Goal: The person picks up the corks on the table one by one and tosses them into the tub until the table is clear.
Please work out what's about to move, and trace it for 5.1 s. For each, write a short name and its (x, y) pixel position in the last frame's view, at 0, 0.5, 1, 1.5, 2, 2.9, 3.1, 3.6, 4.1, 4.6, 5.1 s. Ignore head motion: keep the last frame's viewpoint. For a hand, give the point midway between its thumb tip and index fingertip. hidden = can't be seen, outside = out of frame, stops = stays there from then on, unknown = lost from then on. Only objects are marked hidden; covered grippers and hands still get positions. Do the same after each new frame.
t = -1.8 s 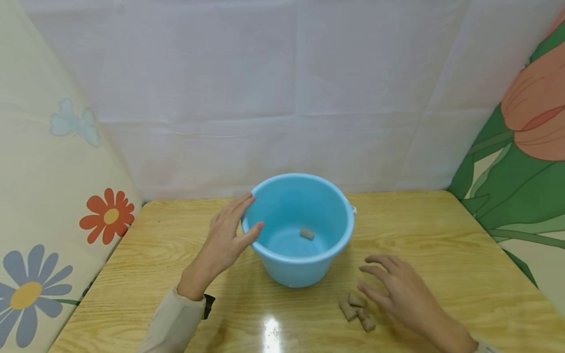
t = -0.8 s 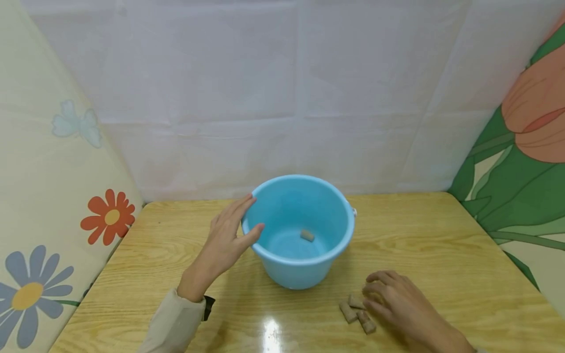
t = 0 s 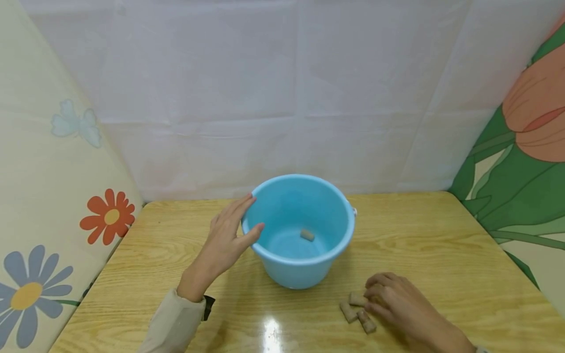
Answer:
light tan cork: (358, 299) (360, 291) (364, 276) (365, 264) (370, 254) (341, 234) (339, 232) (331, 228) (326, 226) (322, 226) (313, 241)
right hand: (368, 309) (371, 297) (375, 284) (380, 274) (384, 263) (355, 242) (351, 238) (344, 234) (337, 232) stops

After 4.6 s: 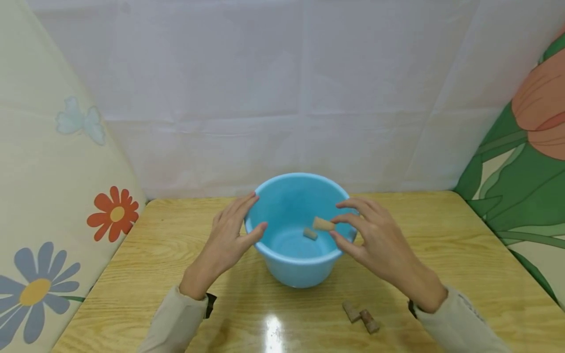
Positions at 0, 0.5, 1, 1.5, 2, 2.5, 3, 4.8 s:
light tan cork: (324, 225) (315, 239) (306, 255) stops
right hand: (337, 232) (338, 234) (355, 243) (364, 253) (367, 274) (365, 295) (365, 310) (369, 316)

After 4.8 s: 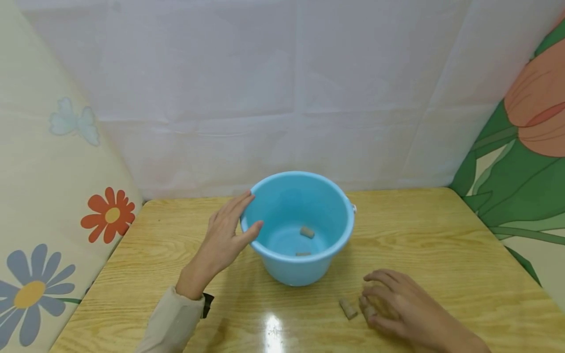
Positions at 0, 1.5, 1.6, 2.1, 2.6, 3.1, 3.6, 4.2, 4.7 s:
cork with dark markings: (367, 309) (364, 264) (365, 259) (363, 237) (347, 230) (336, 226) (330, 225) (326, 241) (277, 234)
right hand: (367, 312) (367, 268) (367, 262) (368, 239) (352, 232) (342, 228) (335, 227) (332, 229) (336, 232)

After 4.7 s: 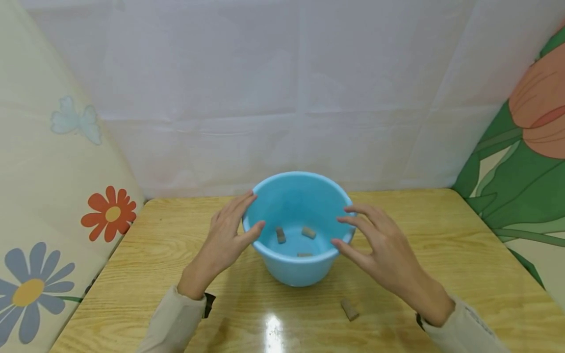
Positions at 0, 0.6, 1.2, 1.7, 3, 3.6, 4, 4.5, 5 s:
plain tan cork: (350, 310) (350, 310) (350, 310) (350, 310) (349, 309) (350, 308) (352, 301) (357, 285) (360, 269)
right hand: (338, 233) (352, 248) (354, 272) (350, 290) (347, 312) (348, 313) (351, 307) (357, 287) (361, 275)

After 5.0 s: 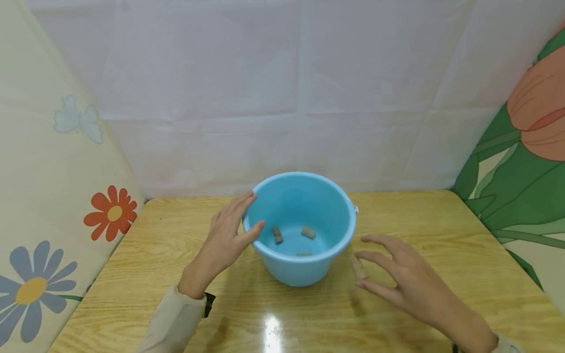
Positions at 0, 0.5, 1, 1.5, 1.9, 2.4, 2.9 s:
plain tan cork: (358, 269) (358, 257) (347, 240) (340, 230) (337, 226) (277, 247) (277, 247)
right hand: (359, 274) (360, 260) (350, 243) (342, 233) (340, 229) (340, 229) (345, 228)

